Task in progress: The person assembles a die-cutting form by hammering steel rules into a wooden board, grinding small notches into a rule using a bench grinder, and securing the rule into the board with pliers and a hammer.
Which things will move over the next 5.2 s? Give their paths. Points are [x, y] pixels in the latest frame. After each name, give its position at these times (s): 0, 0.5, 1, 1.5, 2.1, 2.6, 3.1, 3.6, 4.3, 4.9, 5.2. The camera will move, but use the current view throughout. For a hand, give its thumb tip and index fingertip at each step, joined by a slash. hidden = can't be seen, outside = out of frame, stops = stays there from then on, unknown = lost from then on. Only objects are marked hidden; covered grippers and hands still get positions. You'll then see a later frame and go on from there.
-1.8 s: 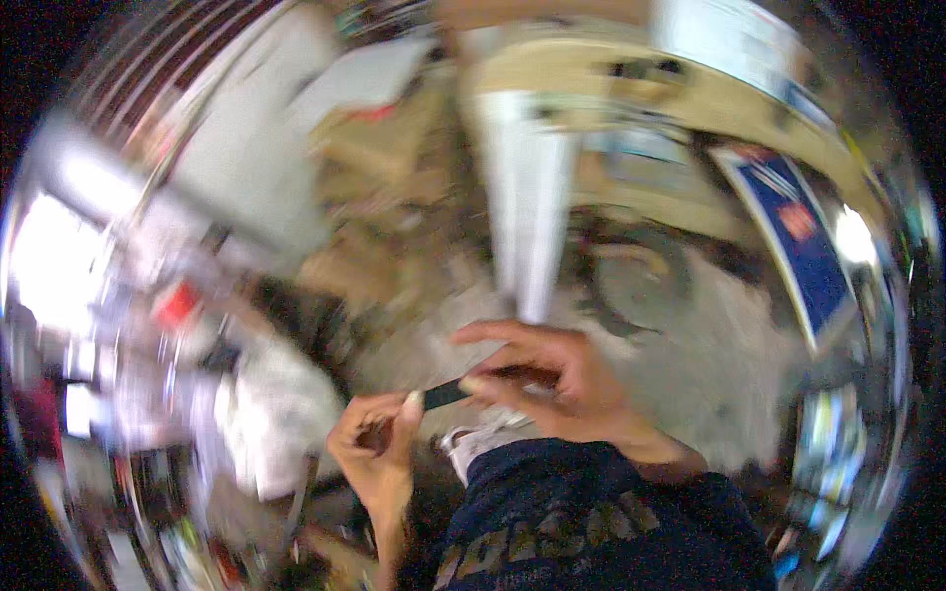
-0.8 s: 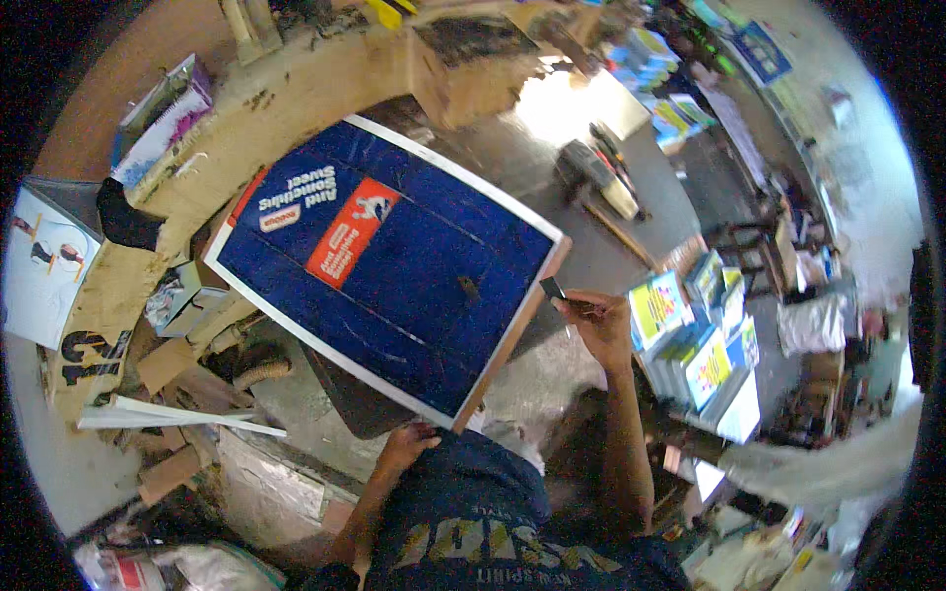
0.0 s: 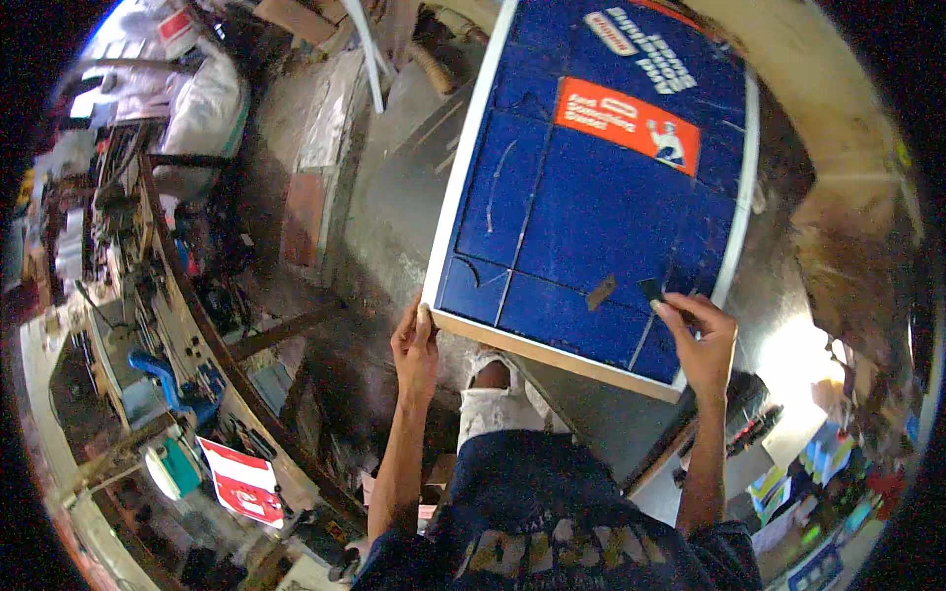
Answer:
short dark steel rule strip: [652, 291] [499, 282] [506, 283] [499, 284] [498, 280] [501, 282] [494, 286] [505, 292] [337, 427] [303, 564] [283, 561]
left hand: [425, 311]/[430, 295] [427, 325]/[415, 308] [437, 349]/[410, 330] [479, 304]/[476, 286] [474, 299]/[477, 285] [472, 302]/[477, 287] [431, 318]/[408, 293] [417, 408]/[400, 396] [417, 514]/[413, 528] [374, 496]/[374, 501] [367, 480]/[379, 481]
right hand: [663, 307]/[666, 298] [539, 279]/[512, 271] [546, 277]/[516, 272] [547, 285]/[513, 273] [538, 272]/[505, 249] [534, 274]/[519, 211] [537, 293]/[507, 276] [538, 288]/[509, 280] [349, 446]/[332, 408] [296, 565]/[296, 554] [275, 560]/[274, 550]

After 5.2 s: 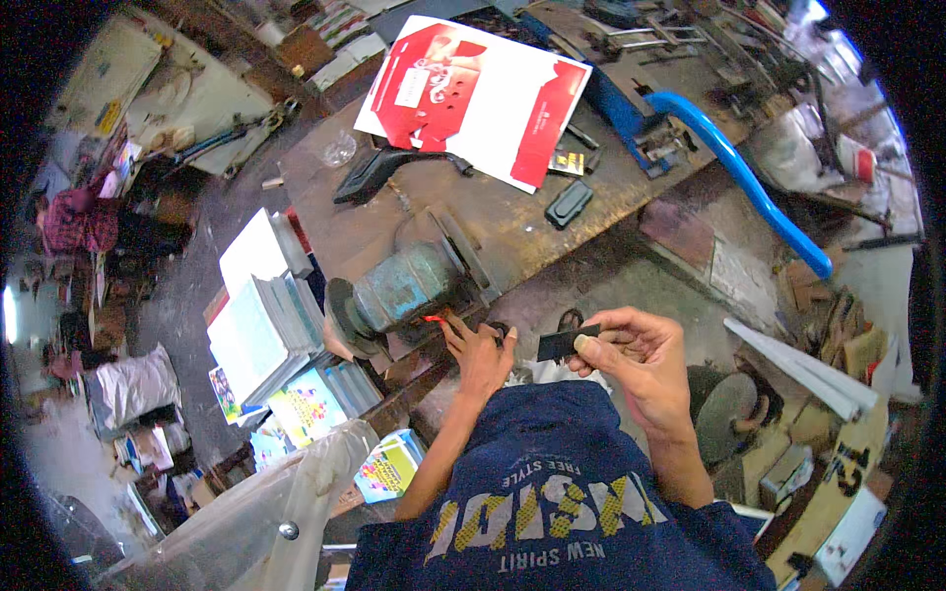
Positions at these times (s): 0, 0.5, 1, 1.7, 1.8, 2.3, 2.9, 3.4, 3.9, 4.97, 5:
short dark steel rule strip: [563, 344] [604, 301] [624, 280] [576, 270] [571, 263] [553, 272] [520, 279] [505, 282] [500, 282] [491, 284] [491, 283]
left hand: [514, 336]/[493, 332] [594, 324]/[578, 299] [621, 305]/[584, 280] [578, 299]/[554, 285] [574, 296]/[549, 280] [556, 309]/[508, 279] [395, 305]/[438, 319] [400, 303]/[431, 320] [399, 305]/[433, 313] stops
right hand: [583, 345]/[578, 322] [622, 299]/[617, 285] [642, 262]/[631, 259] [591, 236]/[580, 244] [577, 267]/[569, 273] [556, 276]/[559, 281] [525, 285]/[521, 272] [511, 293]/[504, 276] [507, 294]/[500, 276] [502, 298]/[492, 282] [501, 298]/[492, 282]

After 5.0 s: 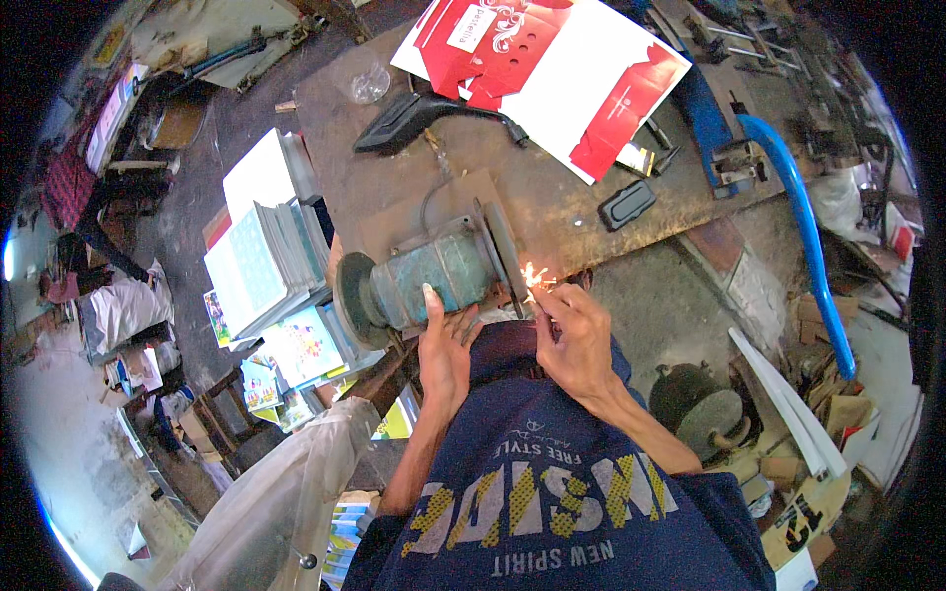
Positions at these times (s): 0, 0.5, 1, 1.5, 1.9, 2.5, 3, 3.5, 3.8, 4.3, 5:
short dark steel rule strip: [535, 294] [602, 310] [615, 319] [576, 276] [557, 280] [554, 280] [623, 273] [569, 277] [559, 279] [560, 276] [554, 292]
right hand: [542, 313]/[537, 295] [602, 322]/[593, 294] [591, 334]/[576, 292] [574, 281]/[567, 269] [554, 298]/[540, 279] [554, 303]/[541, 282] [590, 279]/[589, 261] [572, 283]/[558, 266] [560, 297]/[543, 272] [567, 291]/[549, 269] [547, 318]/[539, 295]

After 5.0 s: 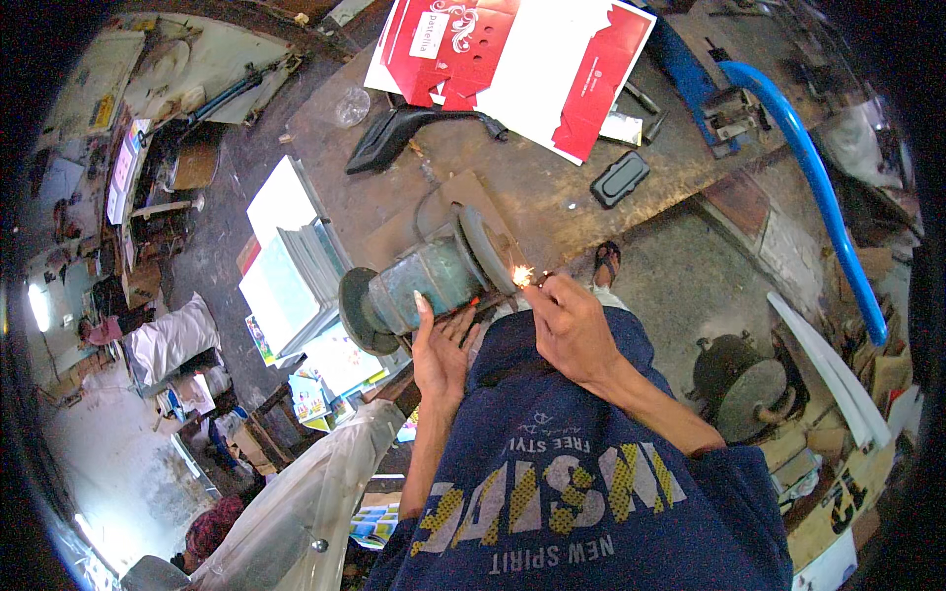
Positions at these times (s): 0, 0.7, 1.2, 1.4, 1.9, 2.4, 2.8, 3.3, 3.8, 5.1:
short dark steel rule strip: [523, 287] [526, 267] [725, 379] [714, 445] [692, 490] [686, 496] stops
black wedge-shaped mallet block: hidden hidden hidden hidden [572, 565] [540, 567] outside [704, 571] [702, 558] [702, 546]
left hand: [418, 303]/[452, 297] [424, 302]/[463, 306] [671, 411]/[688, 407] [683, 450]/[695, 458] [684, 479]/[692, 481] [680, 480]/[689, 490] [674, 483]/[690, 494] [677, 483]/[690, 491] [686, 470]/[704, 457] [688, 458]/[690, 446]
right hand: [540, 309]/[528, 288] [544, 292]/[543, 268] [707, 393]/[708, 373] [699, 450]/[693, 436] [579, 559]/[573, 570] [543, 560]/[535, 574] outside [697, 573]/[708, 569] [700, 554]/[713, 545] [705, 538]/[713, 530]

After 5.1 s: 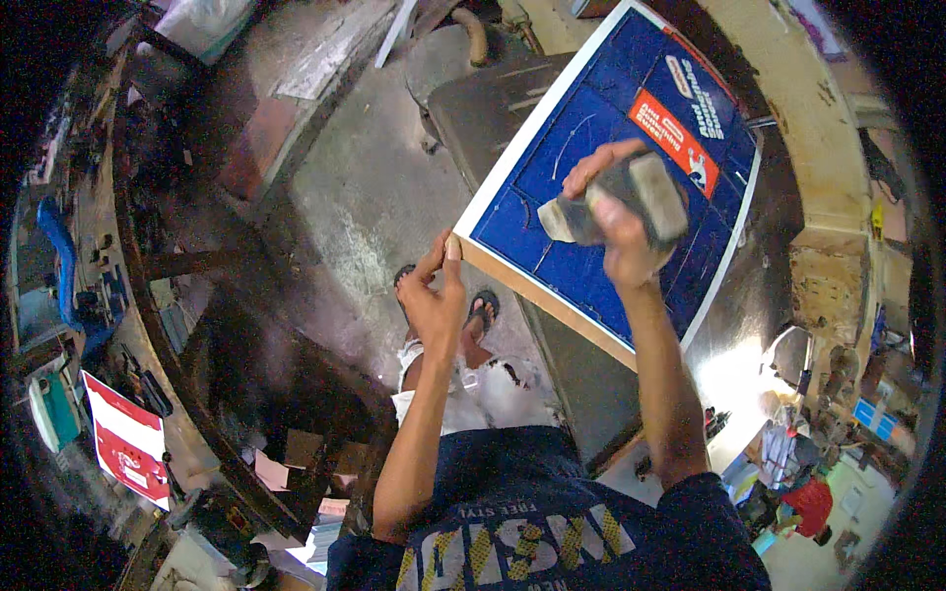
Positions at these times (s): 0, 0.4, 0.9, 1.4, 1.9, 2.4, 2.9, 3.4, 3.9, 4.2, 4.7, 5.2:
black wedge-shaped mallet block: [621, 207] [612, 255] [629, 208] [655, 210] [740, 317] [732, 326] stops
left hand: [451, 244]/[444, 234] [453, 259]/[448, 248] [451, 254]/[447, 242] [450, 253]/[442, 238] [440, 267]/[435, 257] [431, 282]/[410, 271] [427, 269]/[417, 248] [547, 221]/[551, 136] [358, 160]/[341, 147] [351, 265]/[343, 252] [355, 401]/[342, 396] [349, 397]/[338, 387]
right hand: [594, 201]/[590, 169] [570, 243]/[578, 214] [615, 195]/[614, 173] [648, 191]/[659, 166] [745, 299]/[748, 294] [733, 379]/[743, 374] [620, 302]/[633, 288] [645, 267]/[657, 246] [643, 260]/[655, 242] [590, 253]/[598, 230] [583, 252]/[583, 233] [590, 259]/[584, 234]

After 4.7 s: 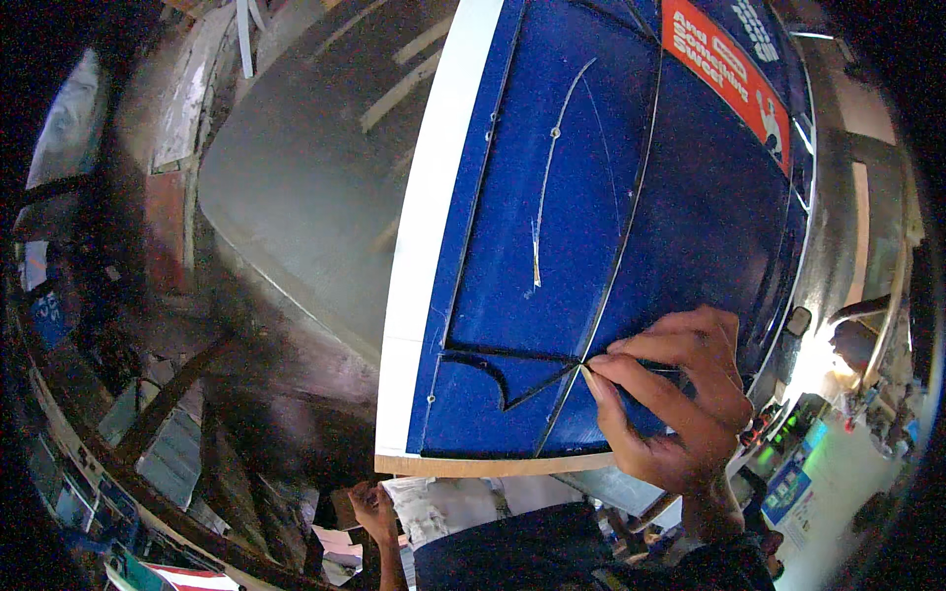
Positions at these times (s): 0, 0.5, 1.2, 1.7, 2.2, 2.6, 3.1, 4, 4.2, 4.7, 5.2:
ball-peen hammer with wooden handle: [650, 514] hidden hidden hidden hidden hidden [737, 465] [639, 523] [610, 524] [618, 486] [627, 492]
left hand: [376, 486]/[363, 484] [369, 488]/[354, 480] [369, 497]/[360, 484] [361, 467]/[344, 455] [514, 515]/[423, 500] [572, 545]/[497, 461] [414, 454]/[378, 416] [702, 403]/[737, 377] [666, 439]/[714, 386] [615, 424]/[650, 401] [624, 430]/[642, 412]
right hand: [609, 374]/[608, 366] [622, 389]/[610, 369] [627, 384]/[608, 361] [606, 384]/[598, 364] [690, 388]/[691, 357] [693, 414]/[697, 387] [733, 451]/[743, 438] [666, 521]/[645, 512] [646, 530]/[623, 514] [643, 504]/[636, 498] [657, 501]/[645, 498]

